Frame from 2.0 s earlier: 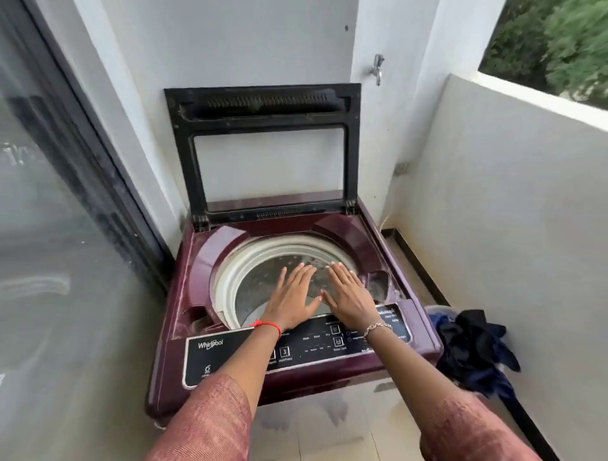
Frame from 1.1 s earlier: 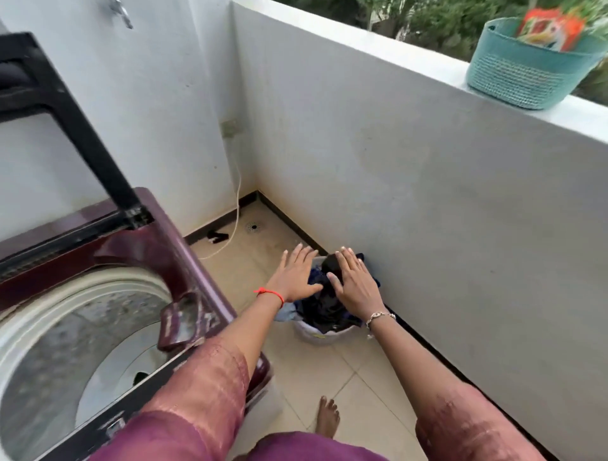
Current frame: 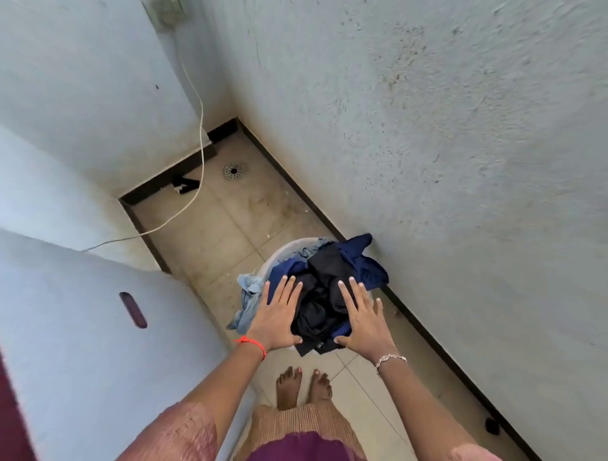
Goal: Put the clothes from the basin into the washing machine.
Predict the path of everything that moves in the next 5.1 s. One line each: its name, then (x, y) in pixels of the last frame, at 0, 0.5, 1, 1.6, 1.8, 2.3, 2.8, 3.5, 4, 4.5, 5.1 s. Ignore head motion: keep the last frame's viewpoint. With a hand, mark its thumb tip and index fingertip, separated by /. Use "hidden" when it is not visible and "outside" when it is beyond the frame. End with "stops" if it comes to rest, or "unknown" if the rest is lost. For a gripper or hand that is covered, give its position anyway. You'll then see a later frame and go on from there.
black garment: (321, 295) (314, 300) (321, 303) (322, 297) (319, 294) (321, 296) (341, 292) (311, 262) hidden hidden outside
left hand: (305, 333)/(298, 277) (299, 315)/(302, 282) (279, 306)/(301, 277) (314, 329)/(313, 281) (312, 311)/(315, 278) (305, 297)/(312, 285) (314, 300)/(329, 279) (206, 330)/(244, 298) unknown
right hand: (334, 335)/(344, 279) (327, 307)/(315, 271) (352, 303)/(325, 276) (336, 321)/(325, 278) (330, 310)/(319, 273) (346, 300)/(324, 278) (374, 303)/(345, 274) (390, 304)/(317, 231) unknown

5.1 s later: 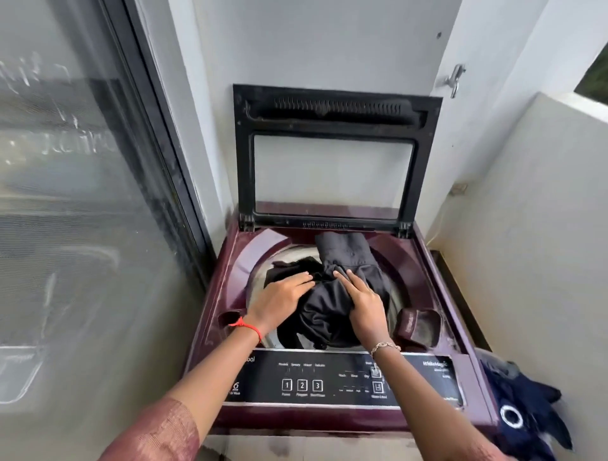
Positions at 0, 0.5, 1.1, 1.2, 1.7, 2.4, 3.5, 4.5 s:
black garment: (328, 293) (321, 313) (342, 337) stops
dark blue curtain with eyelets: (521, 413) (521, 413) (521, 413) (521, 413) (521, 413) (521, 413) (521, 413) (490, 405)
left hand: (295, 291)/(310, 290) (297, 298)/(305, 300) (314, 326)/(309, 306) (319, 320)/(315, 306) (405, 297)/(406, 276) (545, 397)/(540, 367) (489, 379)/(500, 363) (459, 390)/(471, 378)
right hand: (363, 306)/(336, 270) (343, 310)/(322, 291) (334, 335)/(334, 326) (340, 334)/(340, 325) (418, 301)/(423, 289) (603, 424)/outside (533, 404)/(541, 391) (477, 428)/(488, 390)

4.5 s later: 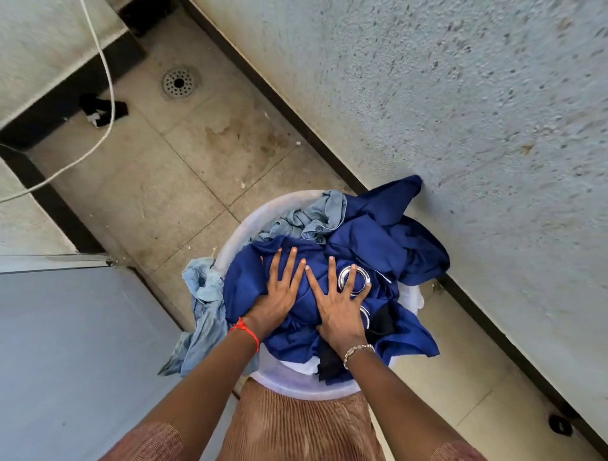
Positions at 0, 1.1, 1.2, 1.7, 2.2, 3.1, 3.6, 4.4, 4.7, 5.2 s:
dark blue curtain with eyelets: (328, 285) (322, 362) (328, 404) hidden hidden hidden (354, 346) (334, 300) (331, 296) (330, 293)
left hand: (278, 293)/(288, 255) outside/(259, 322) outside/(244, 337) unknown
right hand: (322, 332)/(316, 262) (405, 351)/(306, 270) (443, 389)/(299, 282) unknown

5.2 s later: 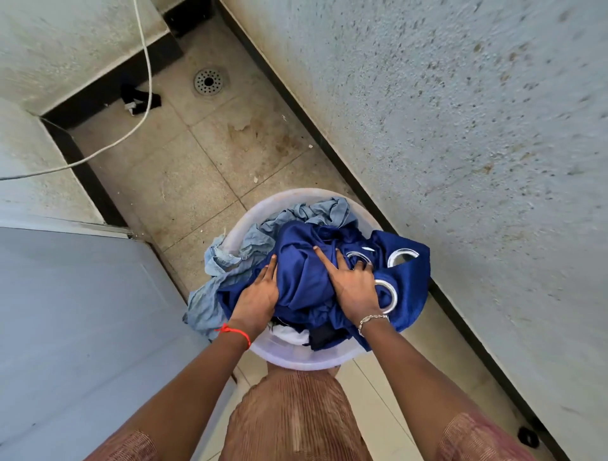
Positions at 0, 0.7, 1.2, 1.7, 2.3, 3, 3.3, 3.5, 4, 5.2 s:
dark blue curtain with eyelets: (318, 278) (281, 363) hidden hidden hidden hidden hidden hidden hidden outside
left hand: (266, 291)/(276, 253) (65, 409)/(142, 323) unknown
right hand: (340, 275)/(316, 243) (396, 430)/(290, 307) unknown

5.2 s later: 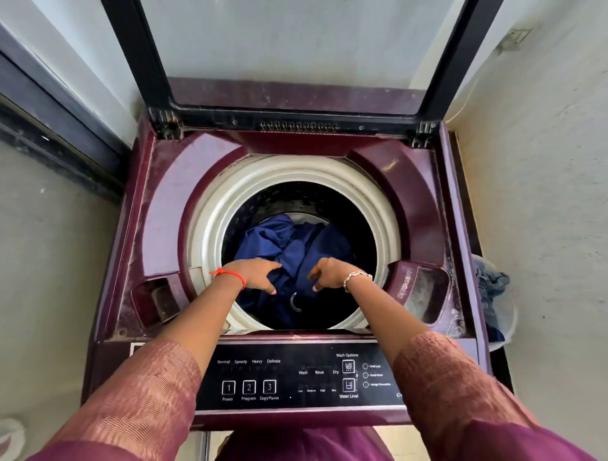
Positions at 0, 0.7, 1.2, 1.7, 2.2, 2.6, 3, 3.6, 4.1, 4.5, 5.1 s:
light blue denim garment: (490, 290) (490, 290) (490, 290) (490, 290) (490, 290) (490, 290) (487, 267) (516, 270) outside outside outside
left hand: (275, 290)/(279, 260) (390, 266)/(397, 250) (548, 316)/(553, 282) (541, 318)/(554, 287) (489, 287)/(510, 260) (440, 286)/(471, 268) (444, 271)/(463, 267) (468, 267)/(486, 265) (543, 250)/(556, 250) outside outside
right hand: (314, 290)/(309, 277) (405, 263)/(399, 261) (574, 332)/(576, 323) (589, 358)/(590, 358) (524, 319)/(540, 295) (467, 302)/(484, 270) (452, 290)/(464, 265) (493, 290)/(486, 271) (589, 289)/(578, 260) outside outside

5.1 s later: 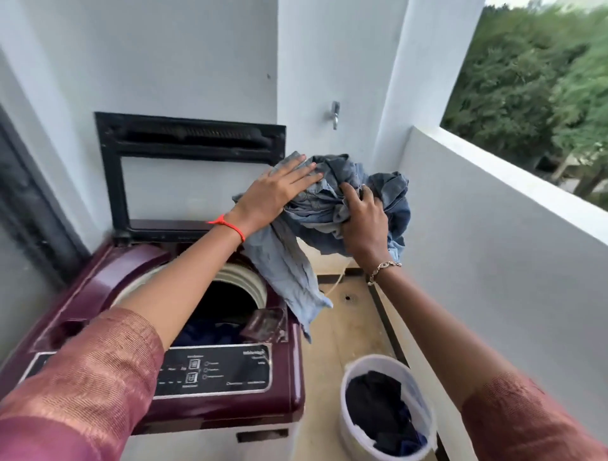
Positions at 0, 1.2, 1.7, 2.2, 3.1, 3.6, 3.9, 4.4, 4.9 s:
light blue denim garment: (318, 214) (177, 280) (195, 325) (203, 343) (214, 334) (214, 334) (214, 334) hidden hidden
left hand: (271, 186)/(315, 170) (130, 274)/(168, 251) (152, 330)/(182, 307) (165, 368)/(175, 350) (257, 298)/(262, 281) (373, 337)/(373, 316) (399, 364)/(403, 341) (380, 368)/(398, 346) (350, 390)/(375, 380)
right hand: (356, 218)/(346, 183) (201, 279)/(191, 256) (212, 323)/(202, 310) (196, 375)/(185, 349) (272, 291)/(277, 293) (407, 352)/(415, 357) (451, 397)/(462, 404) (417, 403)/(429, 390) (380, 422)/(395, 406)

